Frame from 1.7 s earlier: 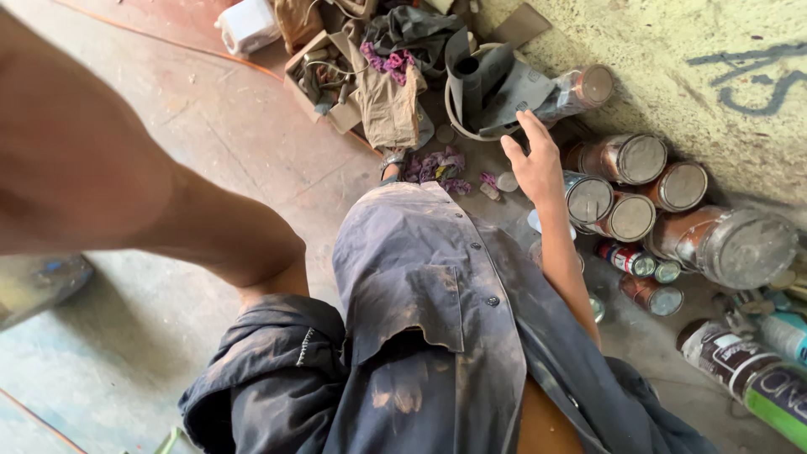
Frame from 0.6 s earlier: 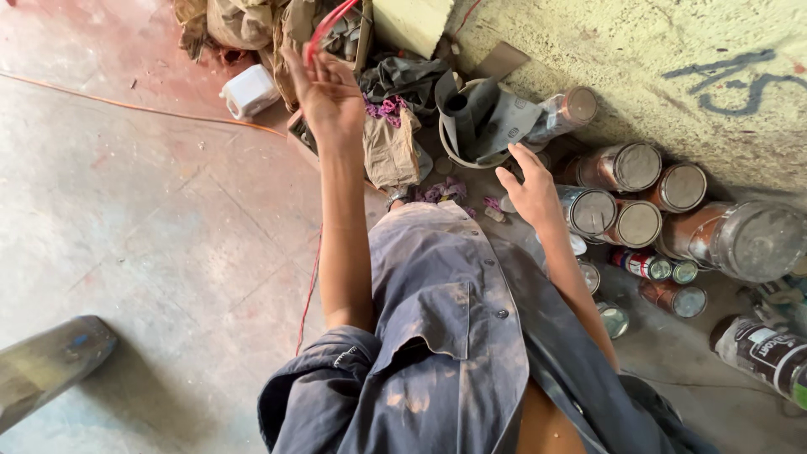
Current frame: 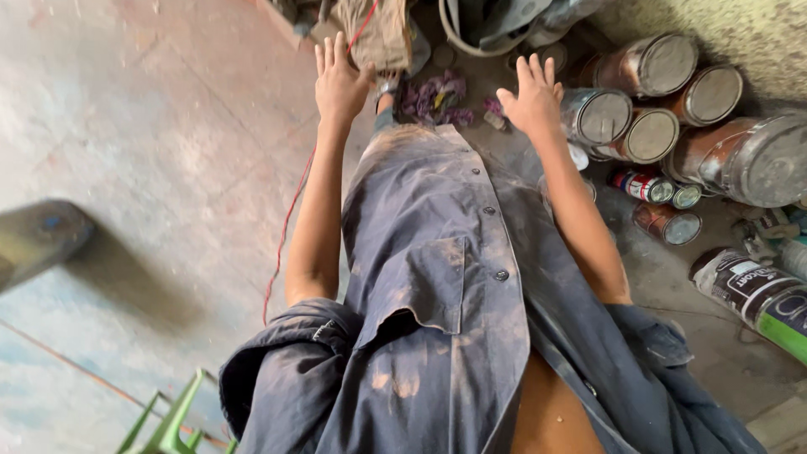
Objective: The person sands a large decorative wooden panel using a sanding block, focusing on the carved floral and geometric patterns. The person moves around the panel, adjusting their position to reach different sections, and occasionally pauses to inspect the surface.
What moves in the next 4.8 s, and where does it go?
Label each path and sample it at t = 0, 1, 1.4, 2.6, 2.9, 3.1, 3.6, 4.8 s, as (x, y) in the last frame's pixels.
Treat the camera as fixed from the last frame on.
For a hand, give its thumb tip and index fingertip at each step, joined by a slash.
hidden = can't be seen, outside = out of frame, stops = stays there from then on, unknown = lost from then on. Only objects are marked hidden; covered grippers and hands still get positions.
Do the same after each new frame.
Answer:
left hand: (373, 64)/(339, 28) (276, 196)/(234, 176) (199, 177)/(148, 143) outside outside outside outside (160, 233)/(197, 244)
right hand: (501, 94)/(523, 56) (354, 145)/(353, 103) (292, 124)/(295, 78) outside outside outside outside/(75, 12) outside/(7, 290)

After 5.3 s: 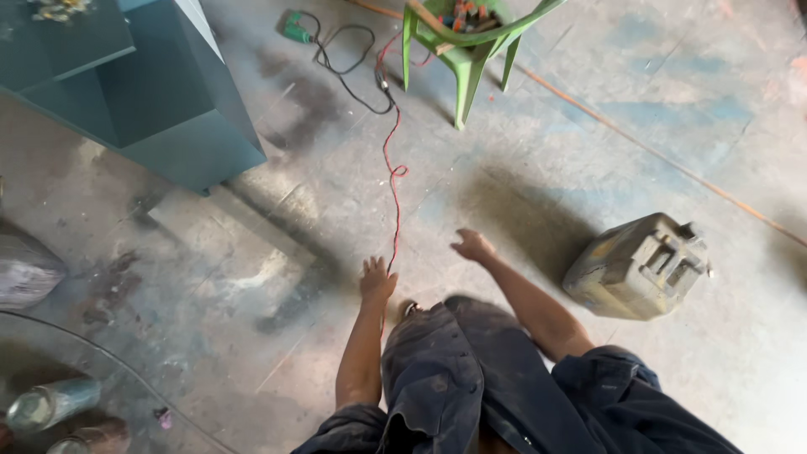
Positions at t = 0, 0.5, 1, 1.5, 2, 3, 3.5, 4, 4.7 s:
left hand: (402, 270)/(383, 249) (351, 206)/(333, 194) (303, 98)/(285, 89) (244, 16)/(233, 10) outside outside outside outside outside
right hand: (439, 241)/(449, 220) (429, 167)/(438, 176) outside outside outside outside outside outside outside

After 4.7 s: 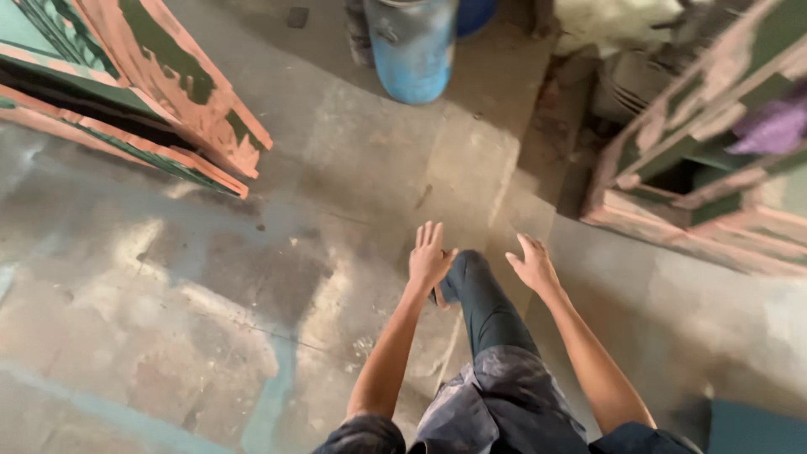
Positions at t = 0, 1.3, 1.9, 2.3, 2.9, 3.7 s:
left hand: (454, 249)/(437, 221) outside outside outside outside outside
right hand: (507, 247)/(521, 227) outside outside outside outside outside

